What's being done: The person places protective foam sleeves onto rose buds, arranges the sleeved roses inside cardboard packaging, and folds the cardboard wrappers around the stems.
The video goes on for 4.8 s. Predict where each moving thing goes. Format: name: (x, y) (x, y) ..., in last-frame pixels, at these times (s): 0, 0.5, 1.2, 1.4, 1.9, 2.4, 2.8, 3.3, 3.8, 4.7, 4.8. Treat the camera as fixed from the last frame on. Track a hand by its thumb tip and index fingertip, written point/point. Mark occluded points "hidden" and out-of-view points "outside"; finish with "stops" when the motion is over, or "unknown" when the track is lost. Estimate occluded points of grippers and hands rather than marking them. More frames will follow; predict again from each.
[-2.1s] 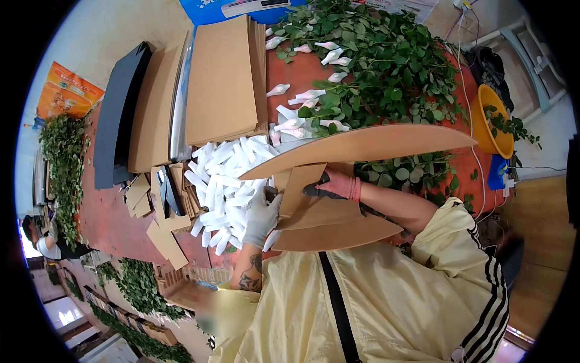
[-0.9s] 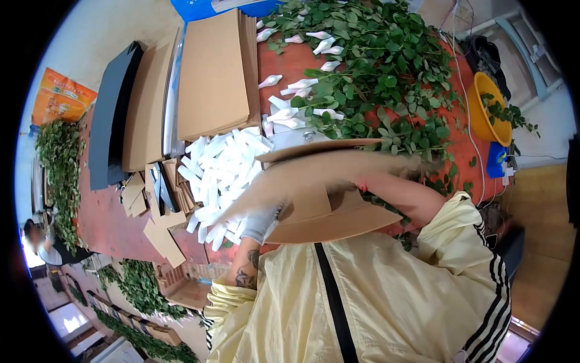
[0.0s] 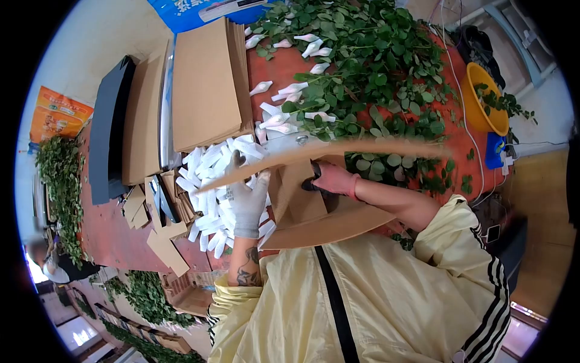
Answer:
corrugated cardboard wrapper: (313, 186) (311, 181) (309, 174) (309, 174) (309, 173) (309, 177) (308, 174) (308, 170) (316, 200) (330, 212) (331, 215)
left hand: (262, 170)/(248, 157) (266, 175)/(260, 167) (286, 203)/(279, 195) (295, 216)/(271, 202) (277, 197)/(279, 204) (276, 196)/(276, 202) (276, 195)/(278, 202) (288, 203)/(279, 203) (293, 210)/(275, 196) (293, 214)/(279, 195) (290, 212)/(274, 195)
right hand: (309, 181)/(314, 169) (309, 185)/(313, 174) (304, 184)/(314, 171) (305, 185)/(316, 171) (309, 178)/(315, 176) (307, 178)/(314, 179) (311, 180)/(318, 181) (310, 181)/(315, 171) (312, 210)/(295, 187) (311, 226)/(301, 203) (310, 224)/(303, 207)

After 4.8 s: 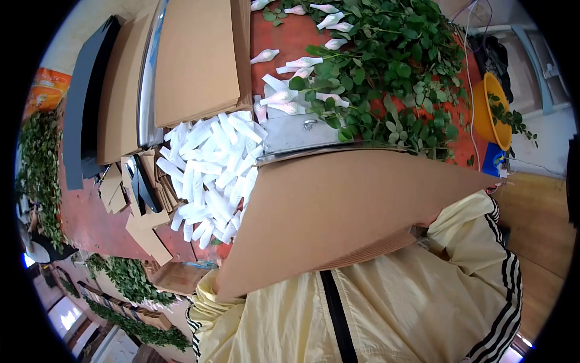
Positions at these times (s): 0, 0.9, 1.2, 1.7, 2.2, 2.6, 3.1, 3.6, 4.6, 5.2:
corrugated cardboard wrapper: (331, 209) (400, 137) (382, 137) (364, 168) (315, 142) (308, 134) (310, 155) (315, 161) (336, 213) (338, 209)
bunch of pink roses: hidden hidden hidden hidden hidden hidden hidden (440, 70) (440, 70) (364, 96)
left hand: (291, 207)/(271, 185) (251, 241)/(248, 234) (247, 244)/(243, 237) (241, 241)/(235, 235) (292, 134)/(262, 98) (334, 174)/(342, 131) (345, 149)/(346, 134) (338, 149)/(338, 138) (260, 243)/(291, 207) (288, 110)/(293, 91)
right hand: (304, 212)/(298, 194) (346, 204)/(334, 174) (322, 194)/(323, 172) (324, 206)/(317, 169) (319, 210)/(300, 175) (318, 209)/(298, 177) (400, 241)/(363, 224) (353, 26)/(348, 17) (414, 42)/(406, 24) (358, 106)/(356, 104)

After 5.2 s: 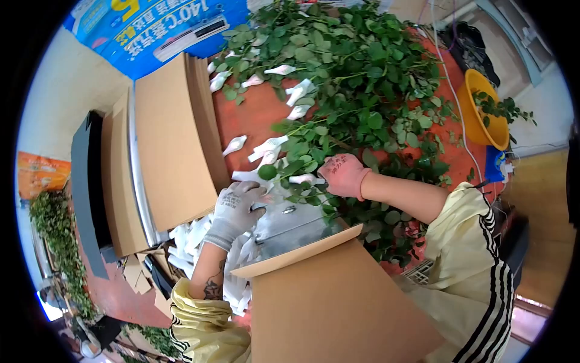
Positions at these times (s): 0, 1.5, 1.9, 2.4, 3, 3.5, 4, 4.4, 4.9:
bunch of pink roses: (331, 179) (383, 162) (381, 128) (470, 97) (546, 114) (369, 129) (315, 146) (307, 203) (381, 108)
left hand: (263, 209)/(263, 188) (364, 224)/(365, 212) (360, 231)/(365, 217) (361, 232)/(366, 219) (368, 222)/(368, 208) (282, 157)/(278, 134) (271, 161)/(275, 144) (277, 212)/(277, 198) (263, 176)/(255, 156)
right hand: (332, 180)/(331, 176) (358, 172)/(353, 151) (354, 135)/(352, 125) (468, 77)/(461, 74) unknown

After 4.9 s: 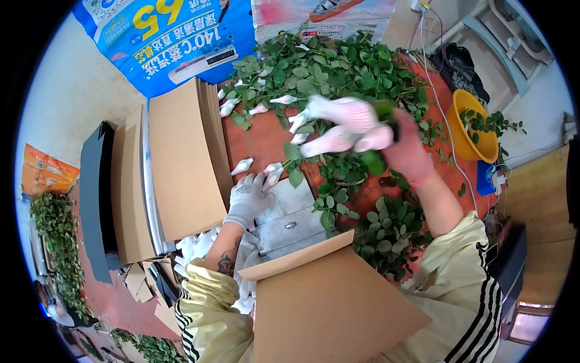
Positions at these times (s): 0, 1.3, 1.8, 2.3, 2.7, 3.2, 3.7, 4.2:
corrugated cardboard wrapper: (322, 298) (295, 276) (295, 262) (295, 254) stops
bunch of pink roses: (362, 132) (321, 272) (308, 273) (319, 275) (314, 278) (320, 280) (313, 280) (308, 277)
white foam net sleeve: hidden hidden hidden (310, 290) (296, 299) (305, 301) (305, 298) (302, 297)
left hand: (268, 194)/(260, 176) (269, 332)/(271, 323) (308, 323)/(300, 312) (294, 291)/(289, 273) (294, 286)/(289, 267) (295, 290)/(290, 272) (287, 297)/(284, 286) (292, 301)/(293, 292)
right hand: (369, 138)/(370, 107) (348, 270)/(333, 254) (322, 273)/(310, 251) (338, 284)/(328, 278) (326, 294)/(318, 286) (333, 278)/(326, 268) (327, 289)/(325, 285) (318, 292)/(316, 286)

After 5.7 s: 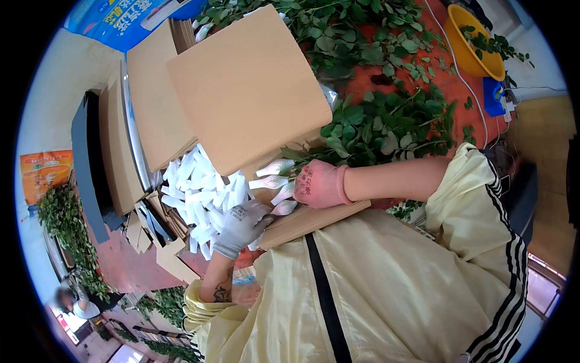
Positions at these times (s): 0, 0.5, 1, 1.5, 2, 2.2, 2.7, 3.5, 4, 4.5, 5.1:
white foam net sleeve: (284, 192) (283, 194) (283, 194) (275, 194) (266, 199) (269, 199) (276, 194) hidden hidden hidden hidden
left hand: (271, 218)/(270, 213) (262, 223)/(261, 219) (264, 208)/(263, 191) (260, 204)/(261, 195) (247, 212)/(245, 209) (232, 216)/(231, 211) (265, 203)/(264, 195) (279, 210)/(279, 195) (285, 213)/(281, 205) (269, 201)/(265, 191) (231, 205)/(222, 191)
right hand: (308, 197)/(308, 192) (310, 199)/(312, 194) (314, 189)/(312, 184) (307, 189)/(293, 178) (302, 183)/(291, 179) (305, 181)/(290, 177) (301, 187)/(299, 182) (306, 190)/(303, 185) (294, 175)/(284, 167) (304, 180)/(288, 173) (296, 179)/(288, 174)

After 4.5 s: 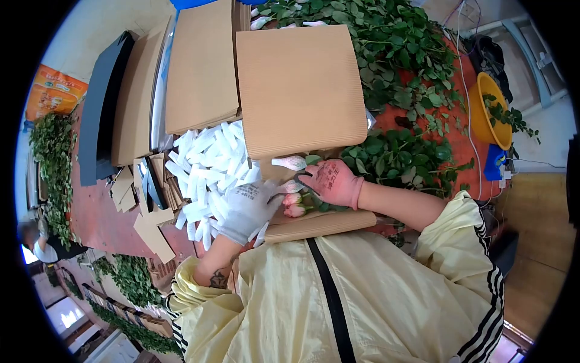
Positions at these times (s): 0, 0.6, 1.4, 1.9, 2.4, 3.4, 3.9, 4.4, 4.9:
bunch of pink roses: (310, 191) (308, 194) (312, 191) (310, 192) (310, 192) (306, 190) (306, 193) (324, 197) (331, 193)
white foam net sleeve: (289, 162) (289, 162) (286, 174) (285, 175) hidden hidden hidden hidden hidden
single pink rose: hidden hidden hidden hidden (289, 173) (289, 171) (289, 171) (290, 165) (375, 146)
left hand: (283, 197)/(280, 187) (245, 189)/(241, 174) (296, 210)/(295, 196) (279, 191)/(280, 179) (227, 177)/(225, 167) (274, 206)/(290, 202) (294, 216)/(298, 208) (308, 216)/(314, 200) (303, 213)/(311, 197)
right hand: (317, 188)/(304, 177) (312, 185)/(305, 179) (312, 180)/(308, 168) (313, 177)/(305, 166) (315, 177)/(309, 167) (321, 208)/(322, 199) (316, 211)/(313, 197) (314, 168)/(311, 160) (396, 167)/(396, 140)

